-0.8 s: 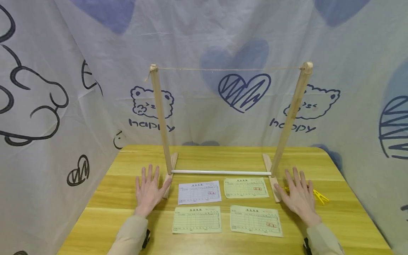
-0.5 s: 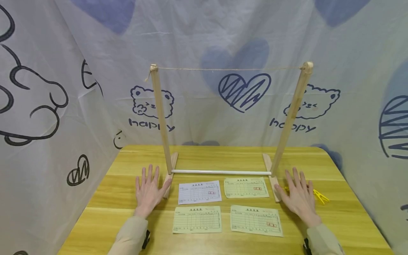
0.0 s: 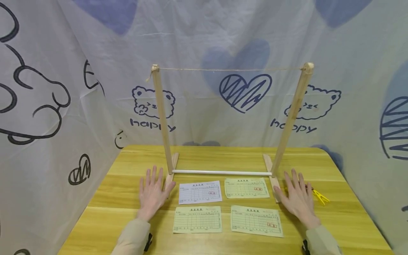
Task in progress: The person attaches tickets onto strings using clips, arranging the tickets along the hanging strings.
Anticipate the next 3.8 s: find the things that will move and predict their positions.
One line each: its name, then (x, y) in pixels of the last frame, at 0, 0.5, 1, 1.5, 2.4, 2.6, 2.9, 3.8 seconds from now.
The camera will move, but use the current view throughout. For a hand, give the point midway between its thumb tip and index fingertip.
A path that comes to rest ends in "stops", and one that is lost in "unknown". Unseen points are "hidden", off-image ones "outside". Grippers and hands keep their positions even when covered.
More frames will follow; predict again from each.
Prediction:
white paper ticket: (200, 193) (200, 193) (200, 193) (200, 193) (193, 193) stops
left hand: (169, 173) (178, 175) (196, 176) (210, 180) (204, 182) stops

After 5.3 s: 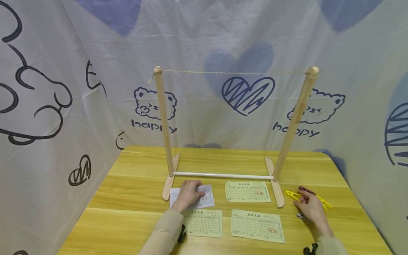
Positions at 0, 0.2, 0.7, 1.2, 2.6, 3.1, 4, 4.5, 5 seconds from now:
white paper ticket: (192, 197) (192, 197) (191, 197) (192, 197) (192, 194) (193, 187) (193, 171) (192, 167) (189, 162)
yellow clothespin: (294, 195) (294, 194) (293, 195) (294, 194) (296, 183) (296, 179) (286, 173) (278, 165) (266, 147)
left hand: (203, 187) (203, 187) (203, 186) (203, 186) (202, 180) (200, 173) (189, 158) (186, 153) (182, 147)
right hand: (291, 192) (290, 192) (290, 193) (291, 192) (297, 176) (297, 174) (288, 168) (281, 159) (268, 142)

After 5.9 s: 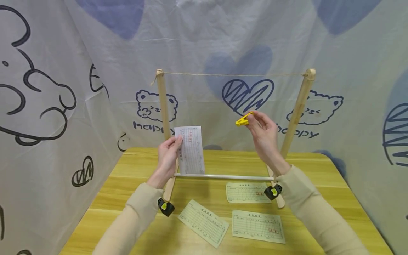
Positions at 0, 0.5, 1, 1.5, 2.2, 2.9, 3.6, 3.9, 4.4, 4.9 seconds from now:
white paper ticket: (190, 150) (189, 139) (186, 133) (185, 129) (184, 123) (183, 118) (183, 115) (182, 114) (183, 113) (182, 110)
yellow clothespin: (244, 120) (236, 107) (231, 100) (223, 95) (215, 87) (207, 80) (197, 72) (194, 70) (187, 68) (183, 67)
left hand: (182, 136) (180, 125) (177, 120) (175, 116) (174, 109) (173, 104) (173, 101) (172, 100) (173, 98) (172, 97)
right hand: (245, 114) (236, 102) (230, 96) (222, 92) (214, 82) (206, 73) (196, 64) (193, 61) (186, 58) (180, 57)

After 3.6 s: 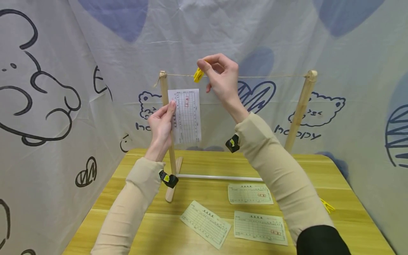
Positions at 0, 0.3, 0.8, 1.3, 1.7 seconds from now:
yellow clothespin: (200, 74) (196, 72) (190, 70) (186, 69) (184, 71)
right hand: (199, 66) (195, 63) (188, 60) (183, 59) (181, 60)

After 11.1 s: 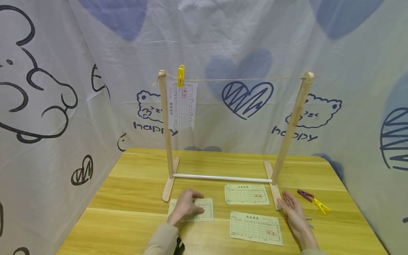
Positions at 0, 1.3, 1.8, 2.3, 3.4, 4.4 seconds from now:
gray-blue clothespin: (309, 222) (309, 222) (306, 221) (303, 220) (293, 208) (294, 205)

